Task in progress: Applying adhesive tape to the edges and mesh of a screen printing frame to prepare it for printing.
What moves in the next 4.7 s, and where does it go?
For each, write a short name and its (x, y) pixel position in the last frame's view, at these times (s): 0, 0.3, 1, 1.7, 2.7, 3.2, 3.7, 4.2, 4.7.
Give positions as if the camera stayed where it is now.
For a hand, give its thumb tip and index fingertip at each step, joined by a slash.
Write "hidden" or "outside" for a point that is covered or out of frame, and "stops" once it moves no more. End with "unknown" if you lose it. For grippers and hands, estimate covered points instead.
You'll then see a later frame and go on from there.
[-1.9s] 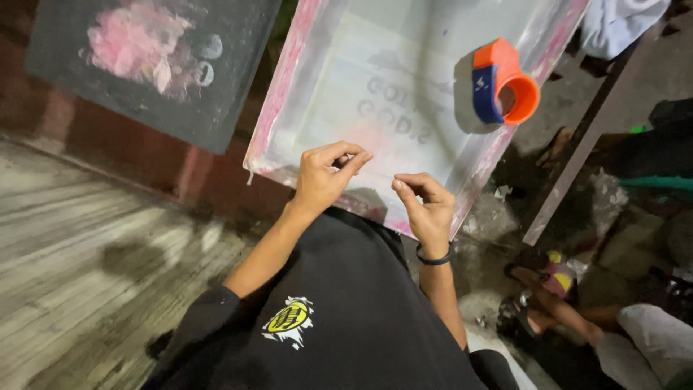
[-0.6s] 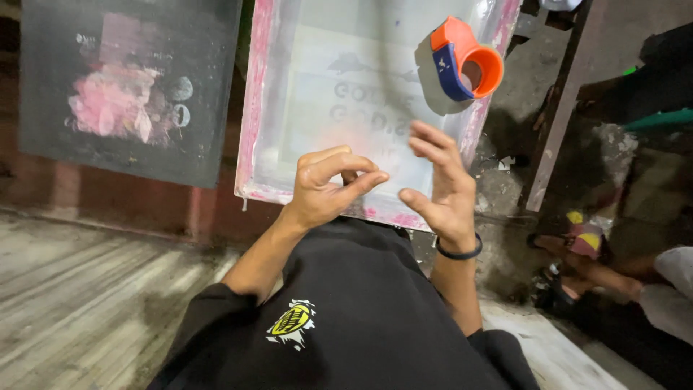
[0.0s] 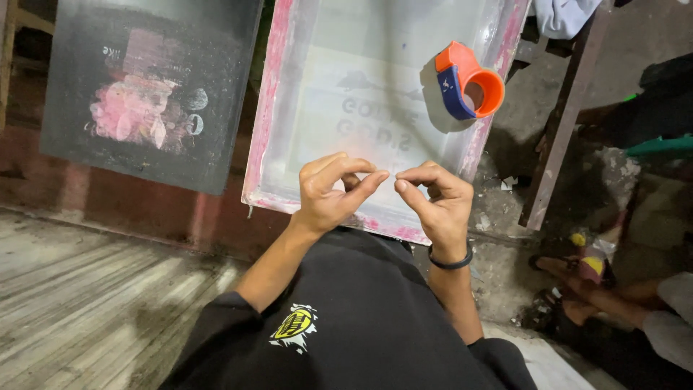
strip of clear tape: (392, 175) (383, 166) (399, 184) (432, 195) (429, 189) (433, 192) (448, 174) (415, 188) (363, 200)
left hand: (385, 172)/(374, 172) (373, 158)/(366, 147) (400, 192)/(394, 144) (423, 196)/(411, 197) (422, 194)/(410, 193) (429, 197)/(417, 197) (439, 177)/(444, 174) (407, 190)/(406, 183) (346, 201)/(340, 174)
right hand: (395, 182)/(399, 174) (394, 171)/(395, 167) (399, 179)/(399, 177) (438, 192)/(439, 194) (426, 189)/(427, 193) (434, 194)/(428, 198) (449, 177)/(476, 159) (421, 193)/(423, 186) (379, 199)/(382, 197)

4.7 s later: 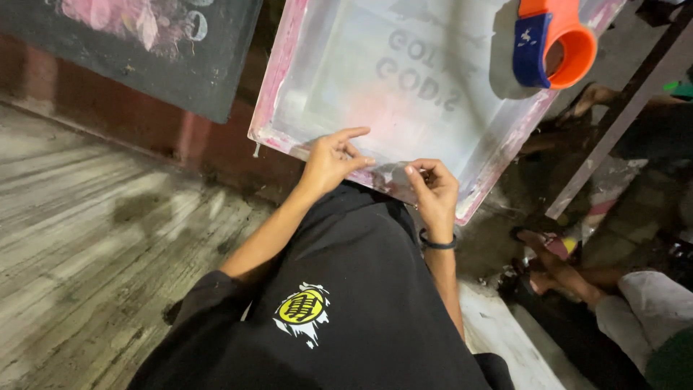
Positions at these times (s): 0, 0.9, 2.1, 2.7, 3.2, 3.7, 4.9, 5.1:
orange and blue tape dispenser: (552, 43) (552, 43) (552, 43) (459, 152) (455, 187) (487, 223) (511, 197) (514, 197)
strip of clear tape: (390, 166) (396, 118) hidden hidden hidden hidden hidden hidden
strip of clear tape: hidden hidden hidden hidden hidden (429, 181) (456, 131) (455, 136)
left hand: (371, 163)/(370, 130) (385, 111)/(370, 115) (453, 194)/(463, 141) (422, 124)/(432, 116) (417, 152)/(422, 158) (415, 160)/(410, 171) (443, 113)/(442, 95) (444, 120)/(440, 99)
right hand: (408, 168)/(412, 165) (412, 120)/(435, 115) (502, 91)/(579, 67) (481, 177)/(485, 169) (460, 211)/(488, 201) (492, 241)/(526, 253) (506, 223)/(546, 230) (507, 222)/(548, 229)

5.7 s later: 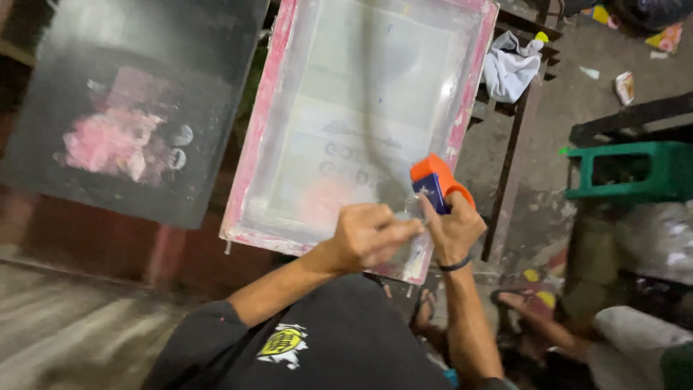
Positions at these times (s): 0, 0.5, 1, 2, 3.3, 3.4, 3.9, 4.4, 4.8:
orange and blue tape dispenser: (439, 185) (396, 212) (391, 216) (391, 216) (391, 216) (391, 216) (391, 216) (391, 216) (400, 228)
strip of clear tape: (415, 212) (311, 207) (362, 187) (393, 71) (395, 80) (394, 82) (393, 93) (408, 107) (460, 114)
left hand: (404, 234)/(421, 226) (307, 205)/(305, 198) (361, 190)/(361, 181) (384, 73)/(382, 54) (385, 79)/(383, 73) (384, 81)/(382, 76) (383, 95)/(382, 90) (366, 93)/(364, 86) (397, 198)/(424, 160)
right hand: (422, 198)/(446, 209) (374, 225)/(388, 232) (382, 209)/(389, 165) (399, 76)/(406, 65) (401, 87)/(407, 76) (401, 92)/(413, 70) (404, 97)/(407, 90) (416, 110)/(432, 85) (469, 118)/(490, 97)

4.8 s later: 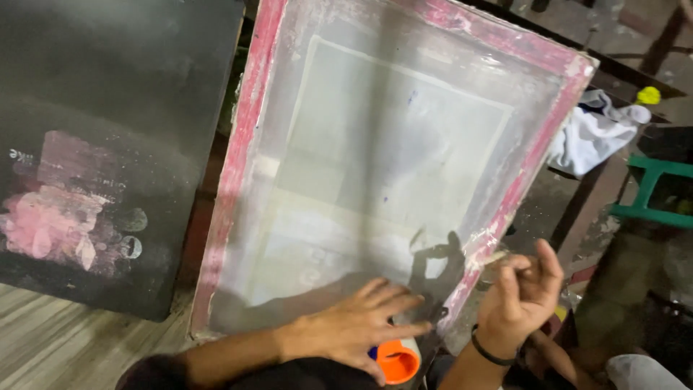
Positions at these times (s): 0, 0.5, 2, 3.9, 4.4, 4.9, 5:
orange and blue tape dispenser: (395, 358) (399, 348) (60, 219) (65, 256) stops
pink-edged screen printing frame: (374, 179) (374, 179) (374, 179) (329, 272) (437, 67) (360, 109) (366, 124)
strip of clear tape: (493, 258) outside outside hidden hidden hidden hidden
left hand: (384, 389)/(430, 327) (388, 348)/(412, 354) (97, 253)/outside (8, 337)/(58, 267) unknown
right hand: (505, 269)/(543, 246) outside outside outside outside (564, 378)/(624, 358) (565, 385)/(624, 354)

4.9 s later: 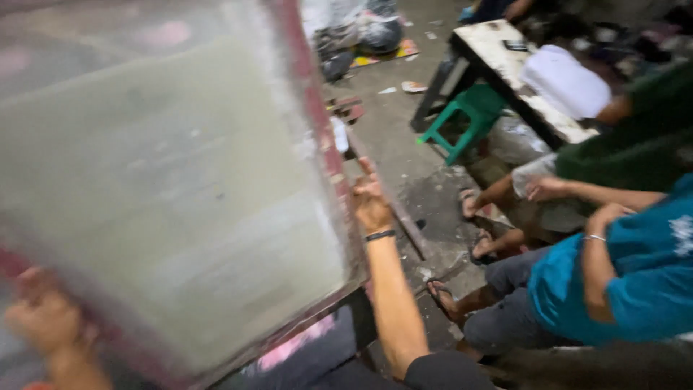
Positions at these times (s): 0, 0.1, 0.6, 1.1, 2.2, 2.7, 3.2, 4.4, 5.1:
pink-edged screen printing frame: (173, 179) (178, 187) (218, 207) (219, 212) (229, 206) (226, 213) (216, 200) (229, 146) (276, 9)
left hand: (35, 269)/(64, 299) (55, 273)/(78, 284) (104, 281)/(101, 299) (102, 293)/(106, 298) (119, 313)/(111, 324) (110, 322)/(96, 329) (106, 307)/(98, 310) (31, 259)/(27, 258) outside/(4, 144)
right hand: (358, 187)/(360, 158) (368, 192)/(368, 160) (390, 189)/(405, 156) (308, 176)/(324, 110) (296, 198)/(286, 161) (303, 196)/(296, 163) (300, 193)/(292, 163) (390, 171)/(382, 168) (424, 97)/(417, 93)

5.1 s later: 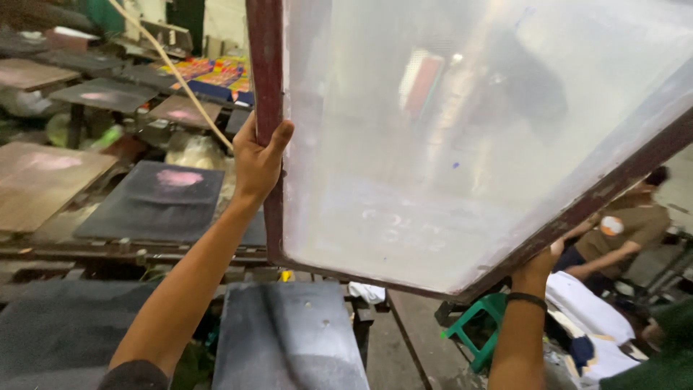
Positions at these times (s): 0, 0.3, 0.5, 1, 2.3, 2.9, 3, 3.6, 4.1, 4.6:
pink-edged screen printing frame: (455, 119) (348, 236) (347, 236) (345, 234) (347, 236) (347, 238) (349, 238) (351, 240) (354, 249) (344, 242)
left hand: (293, 121)/(281, 136) (239, 243)/(230, 259) (232, 246)/(226, 264) (237, 247)/(233, 264) (233, 247)/(231, 258) (226, 252)/(222, 270) (229, 250)/(227, 265) (228, 259)/(224, 274) (228, 260)/(220, 277) (225, 256)/(223, 269)
right hand: (531, 222)/(523, 216) (439, 299)/(432, 298) (439, 296)/(432, 295) (455, 292)/(449, 283) (460, 305)/(477, 292) (451, 300)/(470, 290) (448, 297)/(468, 288) (448, 291)/(462, 286) (470, 302)/(468, 295) (464, 285)/(455, 280)

